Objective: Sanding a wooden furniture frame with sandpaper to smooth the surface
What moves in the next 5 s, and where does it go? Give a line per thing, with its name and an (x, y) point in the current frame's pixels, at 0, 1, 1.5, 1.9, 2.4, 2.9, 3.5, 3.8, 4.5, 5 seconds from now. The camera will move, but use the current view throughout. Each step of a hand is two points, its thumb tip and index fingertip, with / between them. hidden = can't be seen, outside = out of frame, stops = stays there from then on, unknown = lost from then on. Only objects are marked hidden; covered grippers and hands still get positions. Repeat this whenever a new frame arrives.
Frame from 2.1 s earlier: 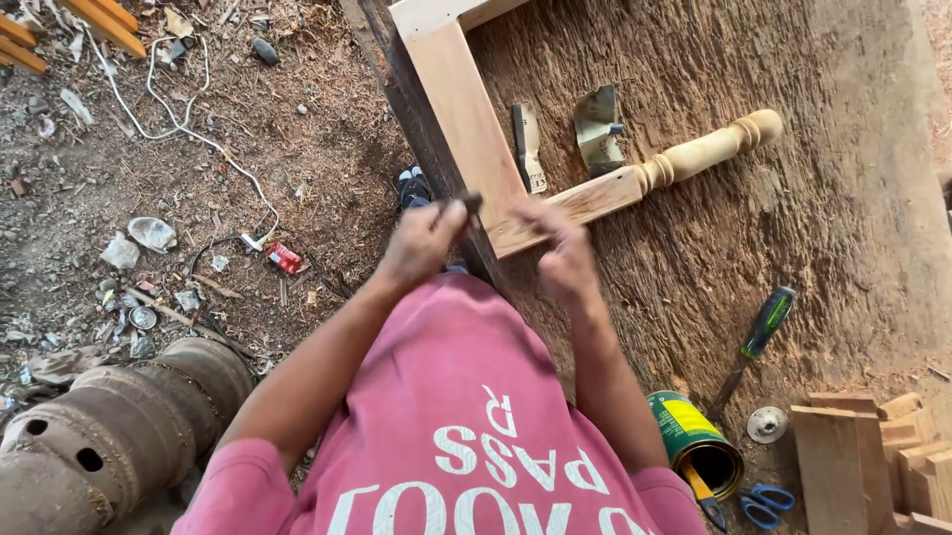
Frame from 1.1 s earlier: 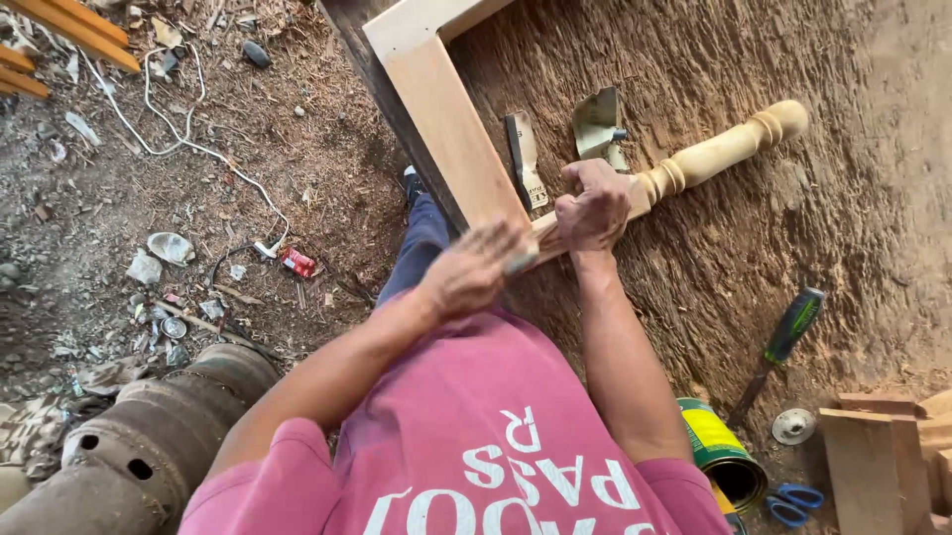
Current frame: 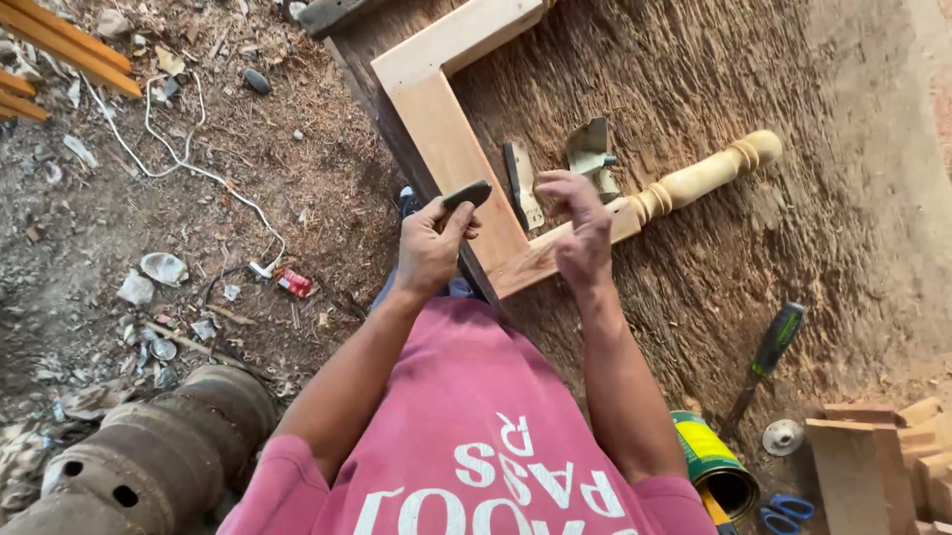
small folded sandpaper piece: (467, 195) (472, 261) (450, 274) (455, 263) (461, 275) hidden hidden hidden (407, 202) (445, 183)
left hand: (471, 207)/(477, 200) (454, 247)/(465, 247) (440, 250)/(455, 258) (458, 260)/(458, 251) (461, 262)/(444, 238) (439, 209)/(427, 193) (395, 98)/(375, 47) (382, 90)/(368, 41) (413, 195)/(415, 188) (421, 200)/(406, 169)
right hand: (566, 230)/(537, 192) (529, 339)/(489, 267) (514, 330)/(461, 284) (506, 326)/(456, 287) (529, 335)/(460, 260) (469, 274)/(456, 207) (466, 255)/(445, 199) (425, 187)/(395, 133) (459, 235)/(427, 195) (453, 256)/(428, 201)

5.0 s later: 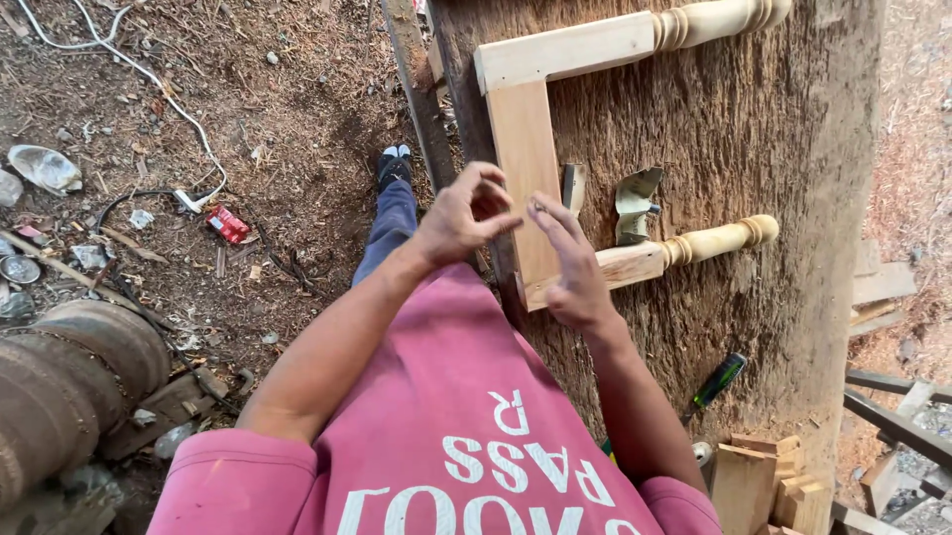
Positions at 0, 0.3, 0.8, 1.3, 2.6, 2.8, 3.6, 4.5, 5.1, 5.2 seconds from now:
small folded sandpaper piece: (528, 200) (536, 192) (538, 194) (514, 103) (514, 81) (527, 163) (553, 162) (560, 191) (565, 211) (563, 191)
left hand: (513, 214)/(503, 179) (448, 126)/(462, 87) (454, 118)/(459, 45) (460, 111)/(475, 36) (468, 105)/(481, 39) (450, 117)/(476, 30) (445, 122)/(464, 42) (444, 120)/(462, 43) (438, 112)/(476, 25) (444, 117)/(477, 30)
right hand: (540, 280)/(523, 219) (519, 274)/(507, 200) (512, 259)/(512, 199) (490, 193)/(484, 111) (497, 157)/(485, 88) (507, 213)/(501, 154) (532, 233)/(526, 169) (538, 305)/(544, 245) (532, 265)/(540, 197) (523, 221)/(531, 152)

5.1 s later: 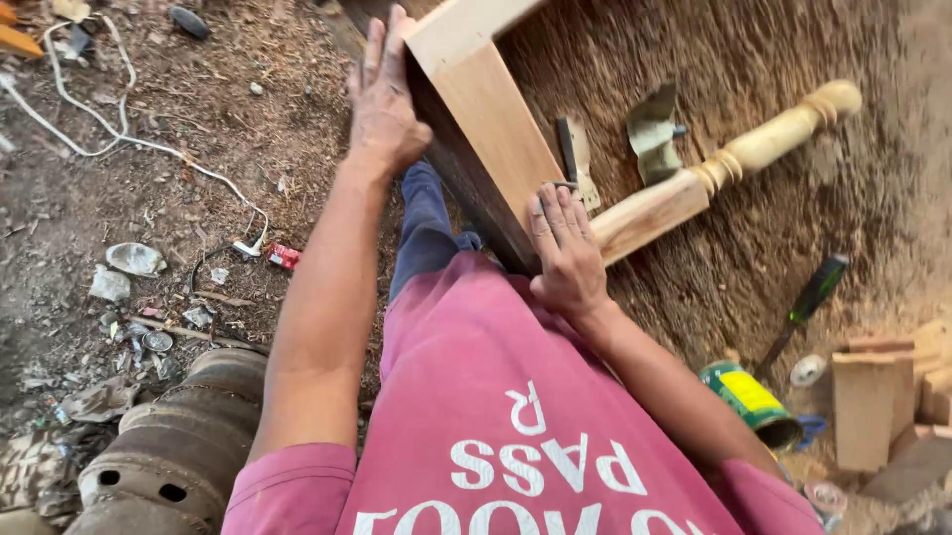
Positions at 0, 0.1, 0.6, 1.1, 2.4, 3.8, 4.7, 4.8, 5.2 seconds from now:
small folded sandpaper piece: (564, 189) (555, 167) (507, 50) (508, 61) (489, 56) (588, 327) (622, 220) (601, 222) (605, 229)
left hand: (399, 123)/(398, 11) (407, 126)/(401, 17) (428, 117)/(406, 22) (422, 122)/(404, 22) (407, 125)/(402, 23) (580, 319)/(579, 300) (605, 182)/(583, 183) (609, 154)/(582, 150) (594, 130)/(564, 136)
right hand: (546, 255)/(529, 186) (523, 211)/(503, 139) (495, 150)/(476, 69) (507, 152)/(481, 79) (485, 149)/(456, 83) (642, 386)/(601, 314) (629, 273)/(615, 232) (599, 258)/(593, 256) (609, 274)/(596, 250)

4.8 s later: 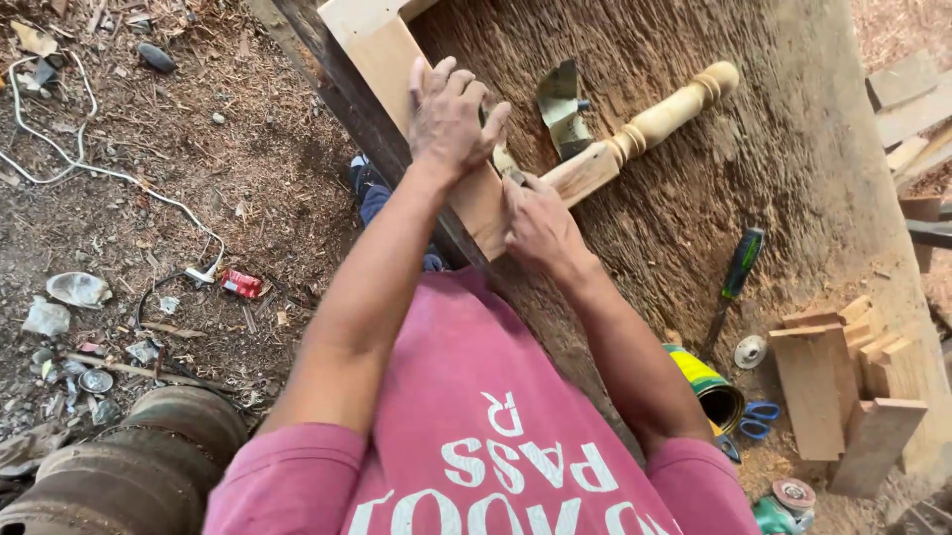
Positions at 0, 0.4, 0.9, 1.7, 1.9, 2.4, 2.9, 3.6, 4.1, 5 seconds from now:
small folded sandpaper piece: (515, 178) (519, 185) (524, 189) (520, 175) (528, 201) (555, 185) (574, 149) (530, 190) (595, 135) (554, 180)
large curled sandpaper sheet: (564, 108) (564, 108) (564, 108) (564, 108) (564, 108) (564, 108) (564, 108) (581, 113) (595, 61) (595, 61)
left hand: (510, 105)/(489, 109) (497, 86)/(474, 98) (500, 87)/(473, 94) (502, 91)/(478, 107) (502, 88)/(476, 98) stops
right hand: (515, 214)/(511, 214) (525, 229)/(511, 206) (513, 236)/(511, 202) (518, 227)/(507, 199) (534, 251)/(516, 203) (543, 244)/(539, 170) (538, 203)/(555, 143) (515, 215)/(538, 153) (547, 181)/(577, 127) (511, 217)/(558, 152)

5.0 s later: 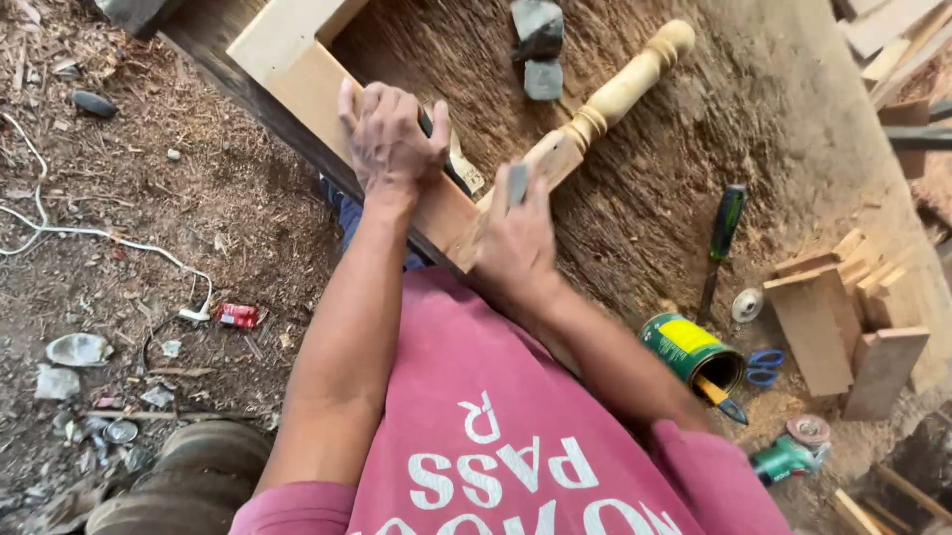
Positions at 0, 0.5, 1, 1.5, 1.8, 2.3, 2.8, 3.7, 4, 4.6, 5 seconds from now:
small folded sandpaper piece: (516, 184) (560, 122) (508, 184) (575, 158) (505, 202) (417, 284) (496, 238) (549, 179) (473, 253) (482, 232) (561, 152)
left hand: (441, 103)/(415, 117) (441, 103)/(414, 118) (441, 102)/(416, 116) (447, 111)/(424, 117) (497, 232)/(500, 184) (406, 292)/(422, 264) (431, 166)/(427, 148) (434, 122)/(404, 118) (433, 119)/(404, 113) (427, 112)/(403, 109) (428, 115)/(399, 115)
right hand: (479, 229)/(514, 155) (519, 179)/(543, 110) (496, 224)/(504, 156) (592, 184)/(564, 147) (517, 244)/(489, 198) (407, 380)/(418, 280) (443, 273)/(494, 225) (487, 208)/(541, 160) (423, 273)/(470, 221) (427, 264)/(477, 208) (528, 178)/(559, 145)

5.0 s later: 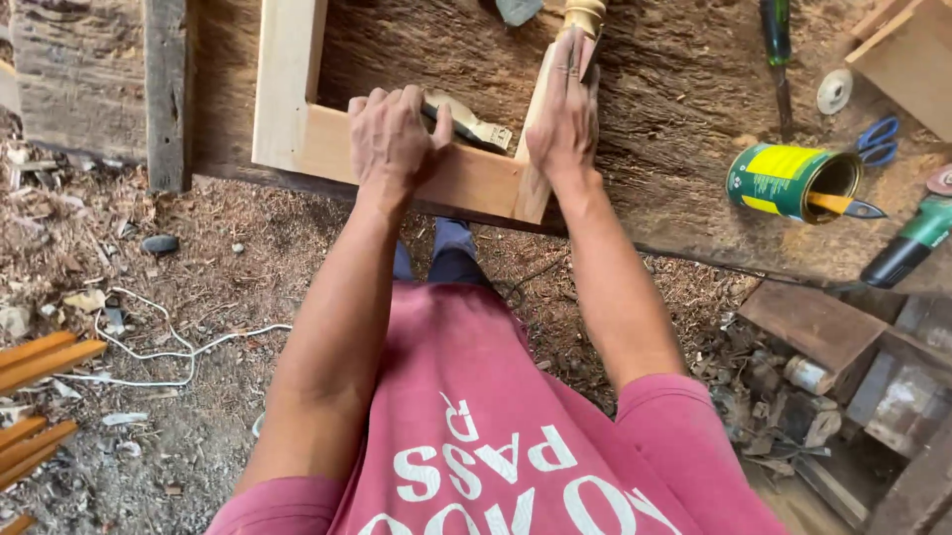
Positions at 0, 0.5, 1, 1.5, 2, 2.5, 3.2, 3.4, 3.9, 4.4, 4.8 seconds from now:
small folded sandpaper piece: (585, 56) (590, 57) (599, 98) (576, 153) (561, 209) (581, 182) (620, 59) (596, 158) (585, 122) (382, 135) (321, 82)
left hand: (445, 100)/(420, 115) (448, 108)/(419, 114) (448, 100)/(420, 117) (452, 98)/(424, 117) (451, 98)/(422, 118) (455, 104)/(425, 110) (456, 101)/(432, 109) (451, 96)/(429, 107) (451, 100)/(429, 109) (342, 182)/(300, 103) (276, 188)/(235, 52)
right hand: (564, 101)/(579, 50) (557, 130)/(568, 40) (569, 130)/(593, 78) (537, 188)/(568, 135) (517, 260)/(544, 192) (537, 254)/(566, 161) (557, 119)/(589, 53) (550, 193)/(568, 117) (551, 168)/(561, 106) (348, 238)/(363, 122) (276, 130)/(311, 67)

